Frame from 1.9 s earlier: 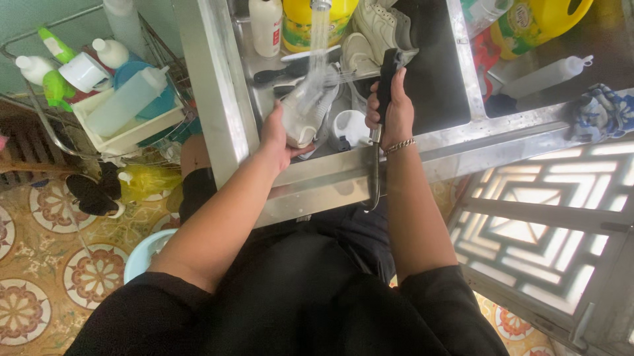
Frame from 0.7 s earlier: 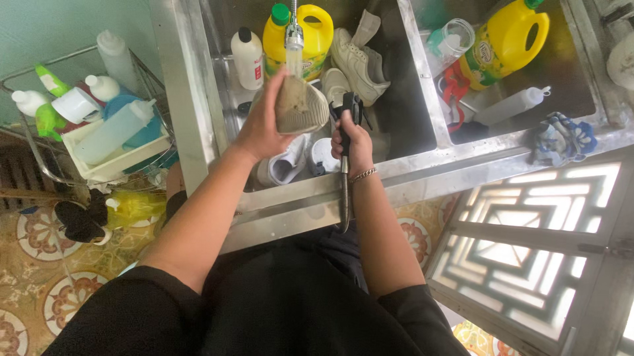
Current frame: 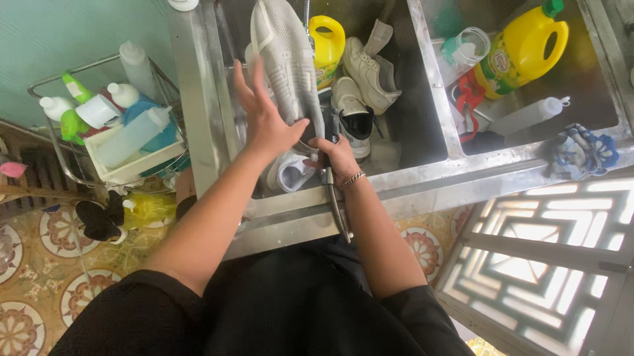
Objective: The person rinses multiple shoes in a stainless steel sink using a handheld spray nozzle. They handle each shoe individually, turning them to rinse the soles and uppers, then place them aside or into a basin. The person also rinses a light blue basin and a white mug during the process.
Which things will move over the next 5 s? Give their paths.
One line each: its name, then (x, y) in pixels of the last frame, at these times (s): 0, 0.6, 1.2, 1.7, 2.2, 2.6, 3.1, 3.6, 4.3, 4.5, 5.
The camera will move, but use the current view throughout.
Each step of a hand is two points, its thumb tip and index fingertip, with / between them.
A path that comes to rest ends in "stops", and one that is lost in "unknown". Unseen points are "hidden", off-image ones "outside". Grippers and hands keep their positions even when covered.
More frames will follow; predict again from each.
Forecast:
light grey knit sneaker: (288, 71) (272, 104) (297, 138) (293, 121) (285, 105) (289, 103) stops
black handheld spray nozzle: (328, 156) (323, 168) (329, 170) (310, 161) (304, 156) stops
left hand: (301, 116)/(262, 66) (274, 114)/(270, 108) (286, 115)/(292, 112) (295, 114)/(299, 115) (296, 113)/(296, 115) (295, 112)/(296, 115) stops
right hand: (311, 141)/(312, 135) (315, 129)/(307, 148) (329, 136)/(319, 163) (302, 137)/(304, 162) (299, 131)/(298, 157) stops

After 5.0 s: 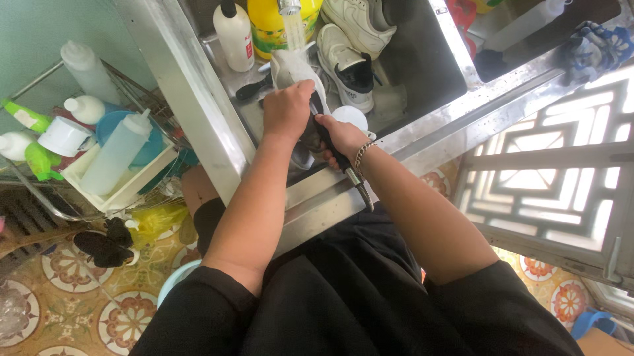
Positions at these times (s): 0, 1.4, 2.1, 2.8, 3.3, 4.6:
light grey knit sneaker: (297, 78) (302, 90) (308, 115) (307, 113) (299, 93) (275, 87)
black handheld spray nozzle: (331, 141) (333, 150) (408, 143) (408, 150) (405, 150) (398, 155)
left hand: (309, 89)/(309, 89) (305, 90)/(304, 93) (281, 75)/(269, 84) (293, 95)/(297, 92) (293, 75)/(279, 60) (248, 72)/(235, 56)
right hand: (319, 116)/(325, 144) (316, 120)/(325, 148) (419, 111)/(394, 130) (418, 119)/(395, 137) (417, 118)/(391, 139) (412, 150)/(397, 117)

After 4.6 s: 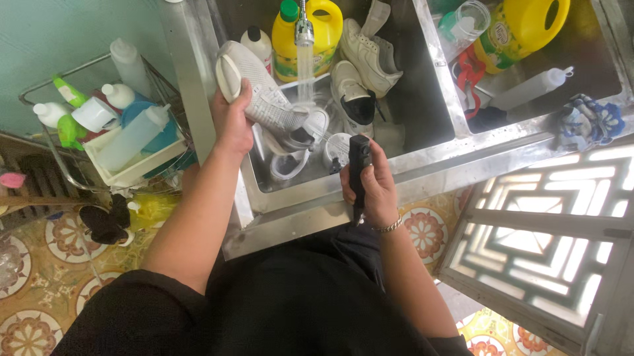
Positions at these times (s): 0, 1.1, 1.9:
light grey knit sneaker: (269, 99) (283, 115) (289, 113)
black handheld spray nozzle: (359, 173) (338, 152) (355, 163)
left hand: (246, 82)/(240, 69) (276, 92)/(264, 85) (280, 101)/(267, 81)
right hand: (370, 169)/(365, 140) (343, 144)/(339, 116) (368, 148)/(357, 131)

